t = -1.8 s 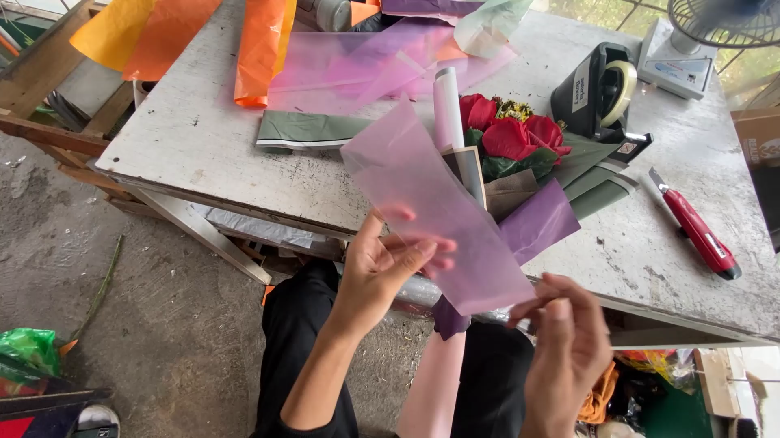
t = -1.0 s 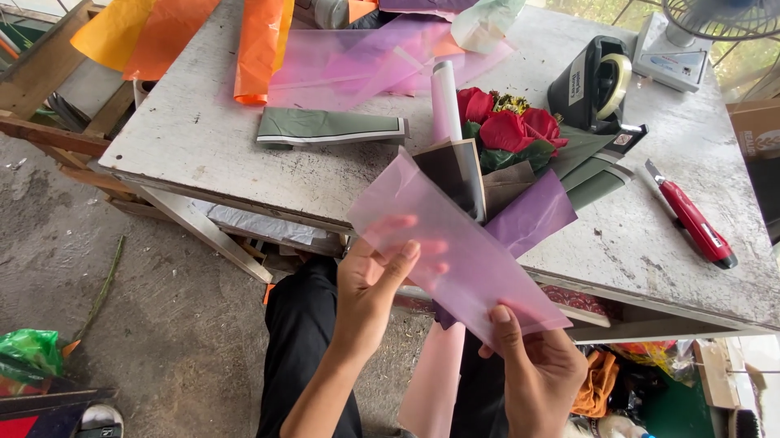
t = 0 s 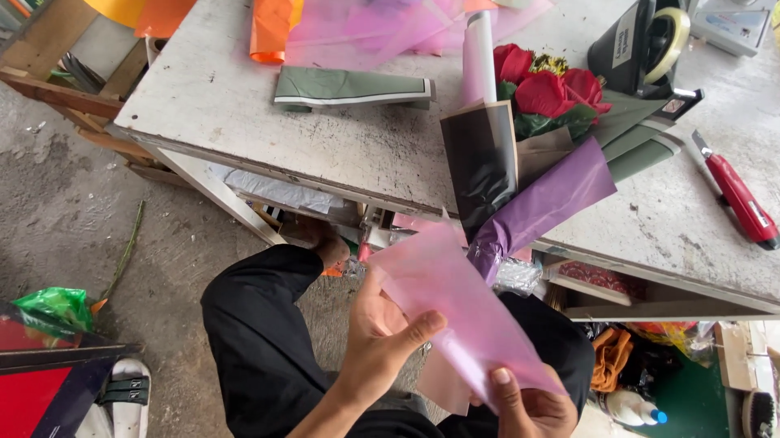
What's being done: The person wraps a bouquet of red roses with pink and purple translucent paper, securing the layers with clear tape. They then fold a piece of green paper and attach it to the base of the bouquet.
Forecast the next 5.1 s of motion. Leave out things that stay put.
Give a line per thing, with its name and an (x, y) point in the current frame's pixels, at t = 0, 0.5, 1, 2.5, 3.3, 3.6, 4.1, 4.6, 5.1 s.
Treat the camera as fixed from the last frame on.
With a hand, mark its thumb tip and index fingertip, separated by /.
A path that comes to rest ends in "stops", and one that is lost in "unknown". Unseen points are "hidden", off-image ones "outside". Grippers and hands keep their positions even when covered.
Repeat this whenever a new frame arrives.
folded translucent pink wrapping sheet: (459, 314) (447, 367) (456, 404) (456, 401) (459, 378) (452, 378) (462, 386) stops
left hand: (440, 320)/(424, 258) (403, 343)/(420, 346) (426, 348)/(442, 358) (483, 412)/(491, 390) (464, 395)/(450, 377) (470, 404)/(457, 362) (464, 393)/(458, 348) (456, 381)/(450, 345) (446, 402)/(453, 373)
right hand: (497, 375)/(499, 370) (588, 437)/(571, 403) outside/(506, 409) (520, 378)/(524, 379) (490, 435)/(557, 361) (488, 405)/(505, 386) (507, 370)/(522, 365) (507, 370)/(517, 370) (493, 394)/(504, 387)

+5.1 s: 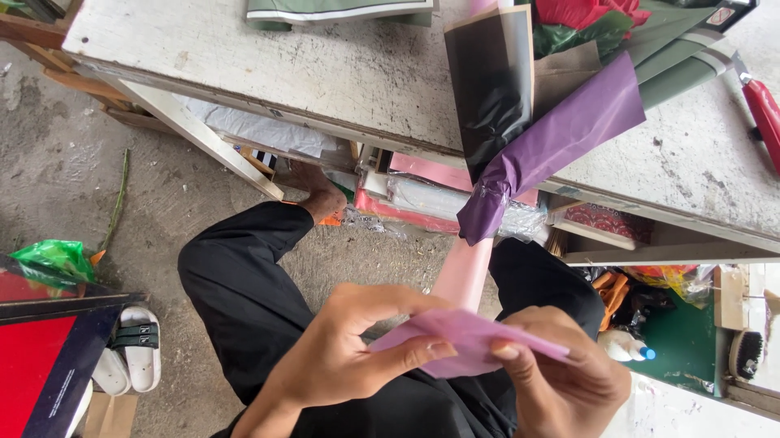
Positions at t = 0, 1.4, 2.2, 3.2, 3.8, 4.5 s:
folded translucent pink wrapping sheet: (467, 341) (455, 217) (468, 205) (493, 201) (512, 231) (415, 149)
left hand: (448, 353)/(456, 322) (412, 325)/(412, 324) (400, 285)/(414, 272) (418, 318)/(399, 295) (404, 334)/(415, 249) (342, 244)/(369, 223)
right hand: (498, 342)/(510, 334) (455, 332)/(471, 303) (453, 337)/(477, 295) (454, 333)/(458, 321) (405, 323)/(442, 288) (496, 313)/(491, 287)

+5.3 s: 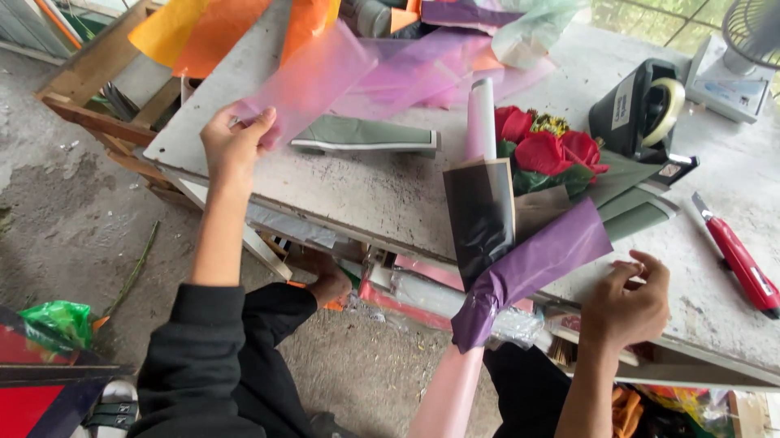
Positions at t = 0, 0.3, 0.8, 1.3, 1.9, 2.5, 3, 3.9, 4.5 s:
folded translucent pink wrapping sheet: (307, 83) (311, 109) (316, 94) (312, 98) (281, 65) (342, 108) (339, 116) (339, 116) (338, 104)
left hand: (275, 112)/(258, 106) (269, 101)/(267, 102) (260, 88)/(264, 82) (254, 92)/(233, 76) (220, 89)/(201, 73) (293, 89)/(266, 46) (421, 25)/(441, 14) (416, 18)/outside (355, 96)/(362, 80)

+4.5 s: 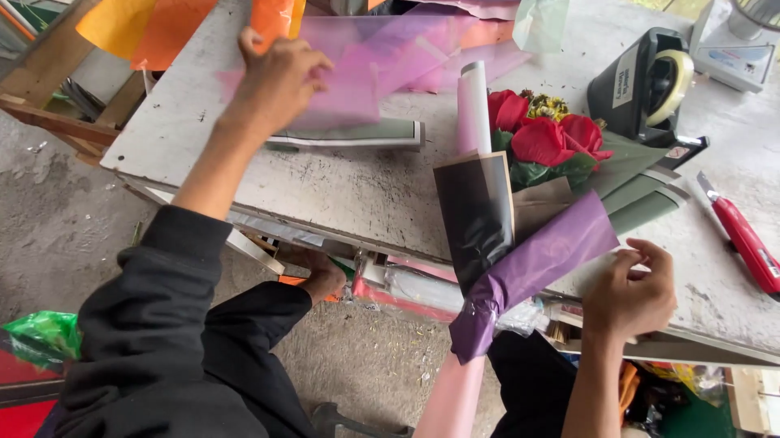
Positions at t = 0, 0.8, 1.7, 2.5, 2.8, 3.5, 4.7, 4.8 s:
folded translucent pink wrapping sheet: (311, 97) (402, 412) (493, 401) (479, 426) (506, 414) (419, 357) (464, 347) (427, 351)
left hand: (326, 90)/(333, 70) (390, 407)/(366, 361) outside/(421, 428) outside/(406, 399) outside/(418, 395) outside/(448, 425) outside/(441, 390) outside/(419, 410)
right hand: (641, 256)/(630, 243) outside/(463, 435) outside outside outside outside/(439, 432) outside outside

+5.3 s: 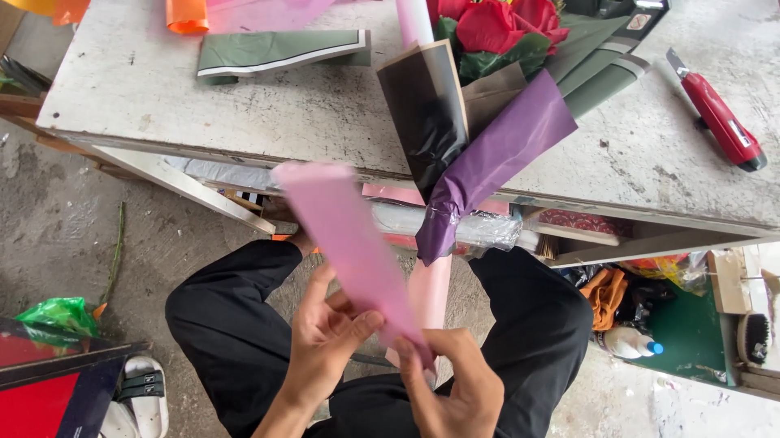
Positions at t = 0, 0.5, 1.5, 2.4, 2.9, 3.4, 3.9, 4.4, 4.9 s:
folded translucent pink wrapping sheet: (353, 258) (443, 221) (357, 251) (397, 223) (463, 189) (448, 182) (393, 205) (444, 178) (465, 188)
left hand: (376, 318)/(351, 254) (426, 285)/(418, 270) (390, 307)/(383, 309) (391, 286)/(386, 269) (418, 302)/(411, 234) (419, 302)/(401, 218) (410, 286)/(434, 278) (427, 246)/(452, 229) (439, 244)/(408, 210)
right hand: (404, 340)/(408, 348) (441, 311)/(462, 322) (428, 320)/(420, 320) (421, 317)/(425, 305) (458, 301)/(453, 301) (426, 305)/(436, 302) (401, 301)/(416, 289) (465, 277)/(475, 251) (466, 259)/(465, 251)

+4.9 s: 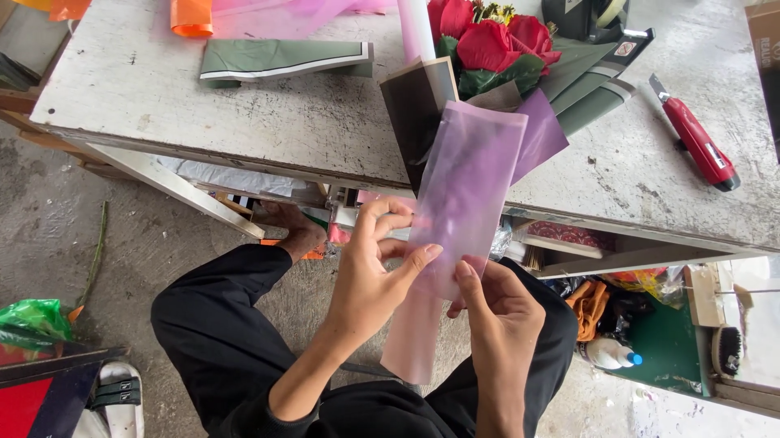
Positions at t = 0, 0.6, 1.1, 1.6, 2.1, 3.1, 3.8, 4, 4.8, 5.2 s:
folded translucent pink wrapping sheet: (464, 198) (464, 202) (463, 205) (463, 204) (460, 205) (435, 180) (427, 176) (422, 179) (428, 176) (429, 175)
left hand: (438, 252)/(409, 218) (435, 252)/(429, 223) (434, 257)/(434, 228) (432, 259)/(432, 226) (431, 258)/(431, 227) (428, 242)/(424, 217) stops
right hand: (463, 267)/(462, 260) (460, 273)/(485, 282) (456, 274)/(458, 261) (454, 275)/(459, 258) (453, 272)/(460, 256) (457, 240)/(460, 221) (459, 235)/(458, 215) (458, 234)/(455, 215) (456, 238)/(465, 218) (462, 242)/(465, 224)

